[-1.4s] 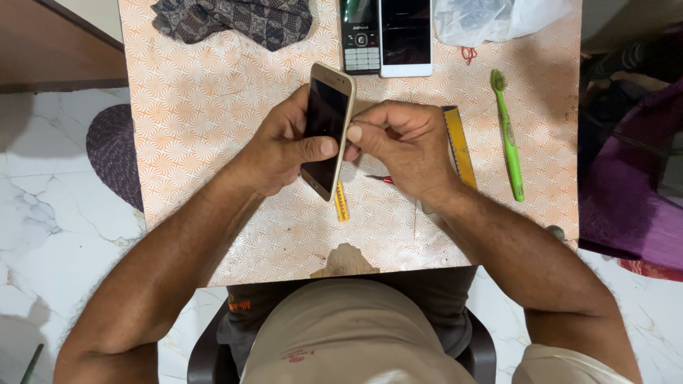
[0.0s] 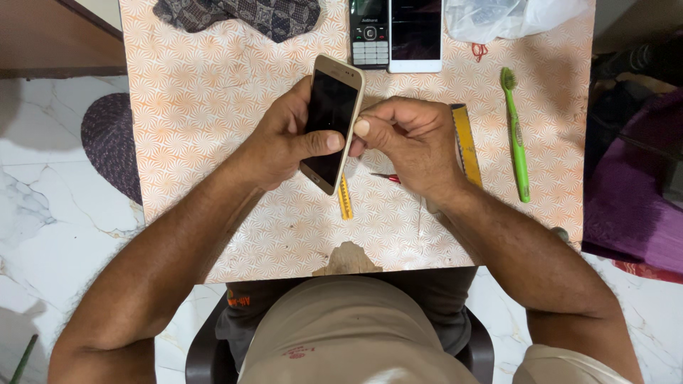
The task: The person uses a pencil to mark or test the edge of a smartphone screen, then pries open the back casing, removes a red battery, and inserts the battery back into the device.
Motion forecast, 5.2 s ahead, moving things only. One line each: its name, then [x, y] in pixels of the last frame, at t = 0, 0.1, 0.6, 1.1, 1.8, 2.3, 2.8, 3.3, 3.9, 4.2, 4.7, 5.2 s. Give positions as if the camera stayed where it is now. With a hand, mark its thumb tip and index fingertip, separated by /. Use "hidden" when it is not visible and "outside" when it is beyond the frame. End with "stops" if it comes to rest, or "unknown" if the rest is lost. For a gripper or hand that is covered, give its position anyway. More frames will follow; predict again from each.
gold Samsung smartphone: [332, 124] [332, 123] [331, 123] [331, 124] [333, 124] [333, 123] [333, 121] [344, 112] [350, 105] [352, 114] [353, 114] [342, 94]
left hand: [343, 139]/[347, 96] [344, 138]/[347, 95] [344, 141]/[347, 96] [342, 143]/[346, 96] [344, 141]/[347, 99] [344, 140]/[346, 96] [345, 137]/[345, 92] [325, 97]/[345, 100] [332, 115]/[337, 107] [335, 119]/[332, 119] [338, 119]/[329, 124] [325, 97]/[321, 101]
right hand: [360, 124]/[355, 130] [360, 123]/[355, 131] [361, 125]/[355, 131] [361, 126]/[355, 132] [363, 125]/[357, 131] [363, 124]/[358, 130] [361, 122]/[357, 129] [371, 119]/[349, 116] [376, 106]/[363, 99] [395, 96]/[379, 114] [394, 95]/[385, 119] [362, 131]/[353, 84]

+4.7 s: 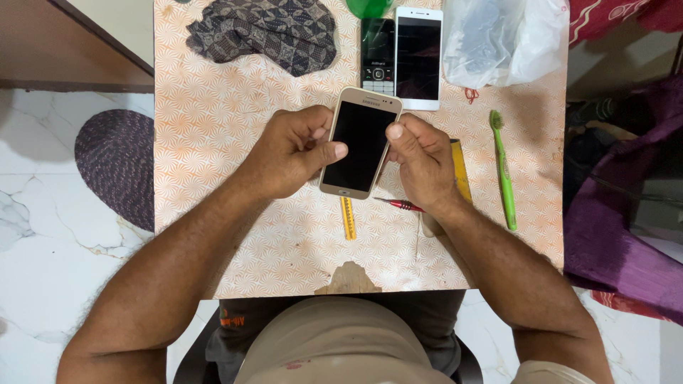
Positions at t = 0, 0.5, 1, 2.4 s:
gold Samsung smartphone: [360, 143] [352, 124] [353, 122] [340, 130]
left hand: [346, 146]/[337, 150] [337, 127]/[333, 130] [342, 130]/[332, 130] [357, 162]/[343, 91]
right hand: [397, 129]/[387, 148] [368, 158]/[362, 117] [368, 154]/[361, 118] [332, 202]/[348, 131]

